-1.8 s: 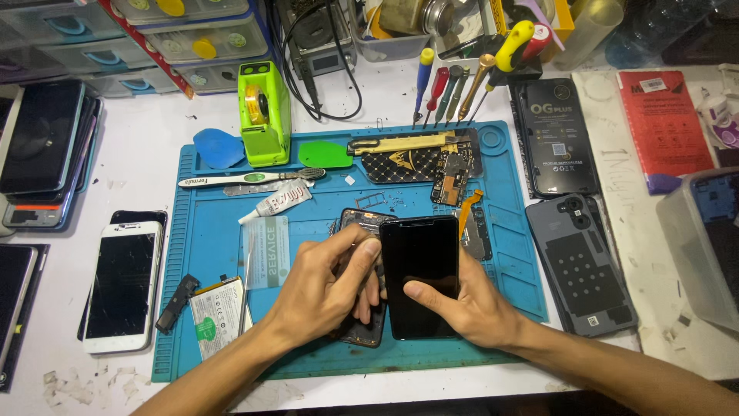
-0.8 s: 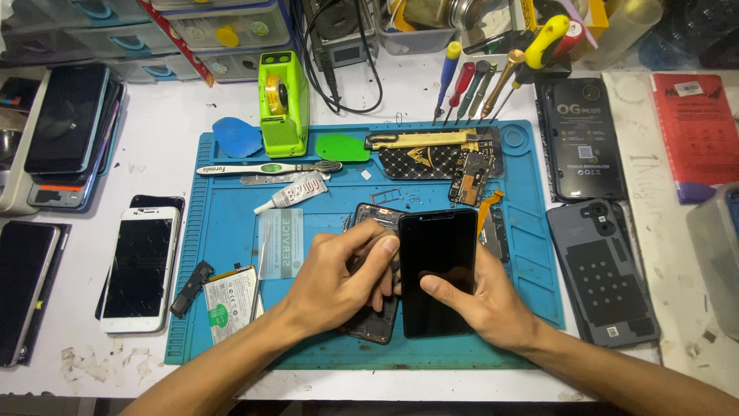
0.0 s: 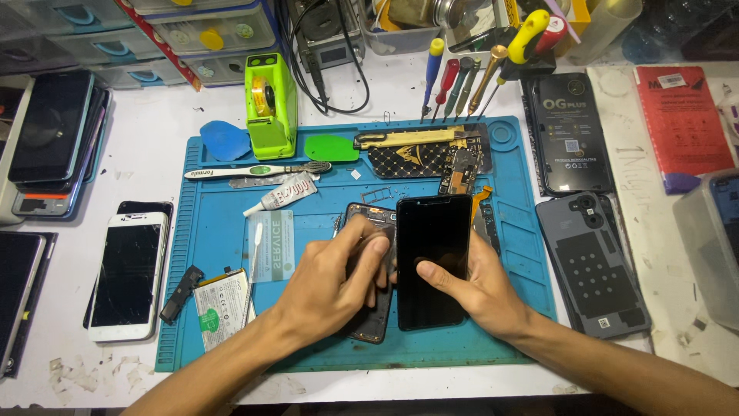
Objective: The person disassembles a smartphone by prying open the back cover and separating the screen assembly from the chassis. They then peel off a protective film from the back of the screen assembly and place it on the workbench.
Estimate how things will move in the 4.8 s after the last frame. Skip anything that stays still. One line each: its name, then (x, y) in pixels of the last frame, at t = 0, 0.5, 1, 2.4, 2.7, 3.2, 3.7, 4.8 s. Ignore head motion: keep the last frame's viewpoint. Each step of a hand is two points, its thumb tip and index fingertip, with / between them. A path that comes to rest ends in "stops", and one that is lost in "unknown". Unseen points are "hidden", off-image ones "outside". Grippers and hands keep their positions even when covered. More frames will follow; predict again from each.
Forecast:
left hand: (383, 244)/(390, 255) (389, 250)/(394, 266) (388, 250)/(396, 268) (387, 245)/(390, 275) (387, 244)/(393, 271) (388, 247)/(395, 272) (392, 243)/(379, 279) (393, 245)/(384, 278)

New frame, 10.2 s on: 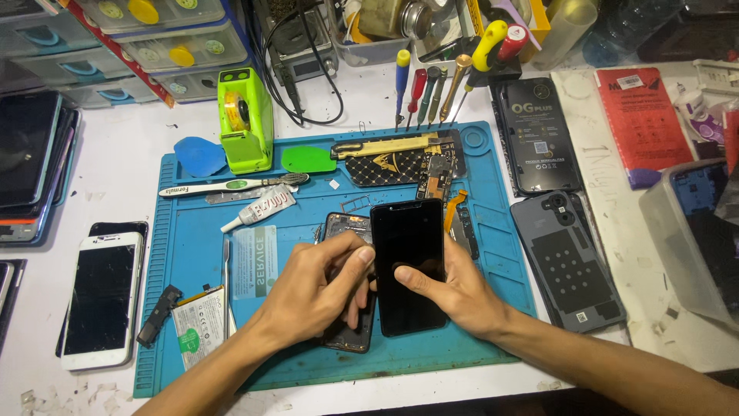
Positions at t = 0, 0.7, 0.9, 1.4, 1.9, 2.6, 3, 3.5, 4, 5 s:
left hand: (372, 251)/(365, 282) (371, 252)/(368, 280) (369, 255)/(359, 287) (371, 259)/(362, 286) (372, 253)/(361, 285) (371, 254)/(368, 283) (369, 253)/(367, 281) (367, 252)/(367, 280) (365, 260)/(366, 271) (359, 264)/(366, 260)
right hand: (398, 271)/(394, 237) (397, 273)/(394, 237) (396, 277)/(391, 232) (395, 281)/(388, 241) (397, 280)/(391, 238) (397, 280)/(386, 244) (397, 281)/(390, 244) (394, 285)/(385, 249) (399, 286)/(392, 255) (395, 295)/(388, 282)

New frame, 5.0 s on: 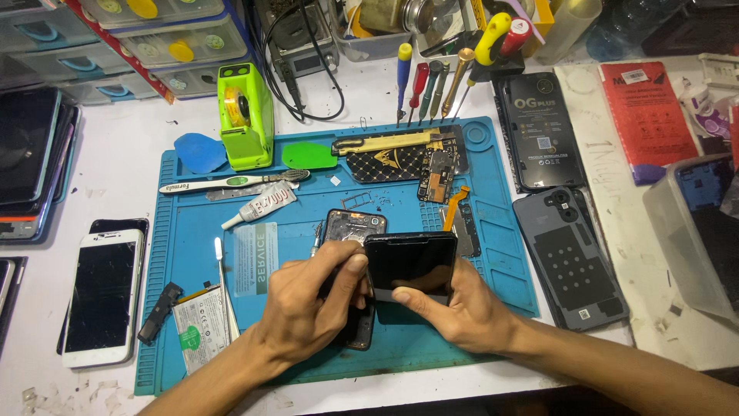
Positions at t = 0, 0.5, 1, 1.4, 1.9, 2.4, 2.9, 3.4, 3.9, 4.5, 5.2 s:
black smartphone screen assembly: (412, 268) (414, 273) (414, 277) (413, 278) (413, 277) (413, 283) (432, 290) (436, 296) (438, 295) (438, 298) (436, 302)
thin flat pry blade: hidden hidden hidden hidden (357, 274) (360, 285) (378, 290) (390, 299) hidden hidden hidden
left hand: (359, 261)/(366, 258) (359, 272)/(362, 264) (354, 277)/(360, 268) (353, 281)/(359, 268) (328, 284)/(348, 270) (336, 287)/(349, 275) (351, 300)/(365, 285) (377, 309)/(377, 296) (378, 311)/(375, 303) (376, 322)/(377, 310) (371, 323)/(372, 320)
right hand: (395, 293)/(388, 279) (397, 295)/(394, 284) (400, 298)/(402, 287) (401, 299)/(403, 291) (409, 294)/(404, 277) (403, 295)/(398, 277) (395, 315)/(435, 298) (392, 312)/(437, 304) (397, 311)/(439, 303) (401, 307)/(431, 309) (421, 308)/(427, 324)

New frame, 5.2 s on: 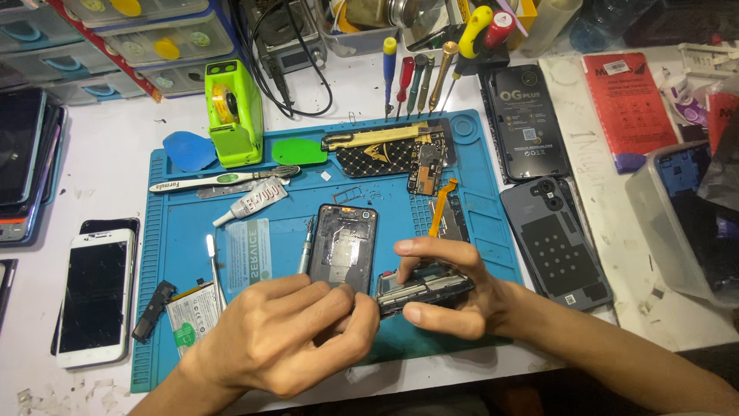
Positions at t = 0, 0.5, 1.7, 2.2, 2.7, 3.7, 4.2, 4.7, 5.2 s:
black smartphone screen assembly: (424, 290) (427, 289) (424, 281) (425, 276) (423, 277) (420, 279) (427, 273) (429, 259) (430, 256)
thin flat pry blade: hidden hidden hidden hidden (370, 294) (391, 308) (387, 285) (374, 274) hidden
left hand: (359, 310)/(360, 309) (364, 313)/(368, 303) (366, 297)/(374, 287) (367, 301)/(378, 289) (352, 305)/(351, 290) (377, 321)/(377, 294) (375, 295)/(376, 279) (363, 286)/(354, 291) (363, 284)/(368, 281)
right hand: (410, 297)/(414, 312) (406, 285)/(416, 302) (406, 294)/(420, 299) (396, 290)/(420, 299) (391, 294)/(429, 299) (396, 297)/(428, 303) (394, 285)/(425, 289) (436, 282)/(423, 268) (431, 281)/(422, 267)

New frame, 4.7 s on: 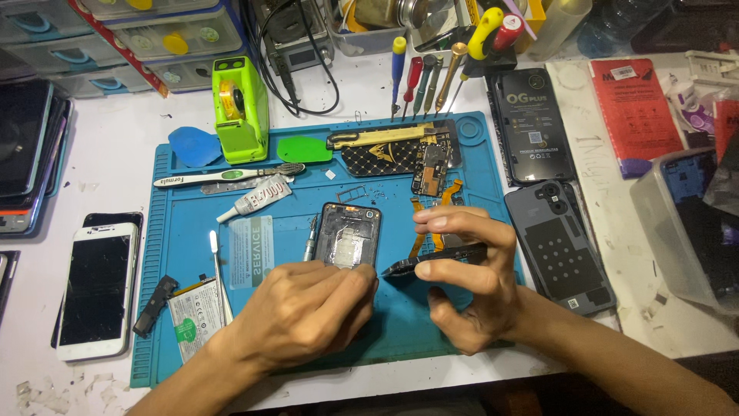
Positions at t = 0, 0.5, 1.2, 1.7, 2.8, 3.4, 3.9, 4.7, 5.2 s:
black smartphone screen assembly: (435, 261) (436, 258) (436, 255) (435, 255) (445, 244) (447, 247) (448, 249) (445, 256) (435, 269)
thin flat pry blade: (379, 275) hidden hidden hidden hidden hidden hidden (391, 284) (408, 287)
left hand: (368, 287)/(359, 291) (367, 284)/(372, 282) (360, 288)/(371, 284) (351, 292)/(371, 282) (365, 299)/(388, 282) (369, 298)/(378, 298) (370, 303)/(380, 305) (378, 300)/(363, 307) (390, 307)/(390, 281)
right hand: (441, 284)/(429, 270) (436, 283)/(428, 268) (430, 280)/(428, 257) (426, 275)/(426, 257) (406, 266)/(457, 239) (415, 268)/(468, 239) (420, 274)/(475, 238) (426, 270)/(481, 235) (405, 292)/(455, 263)

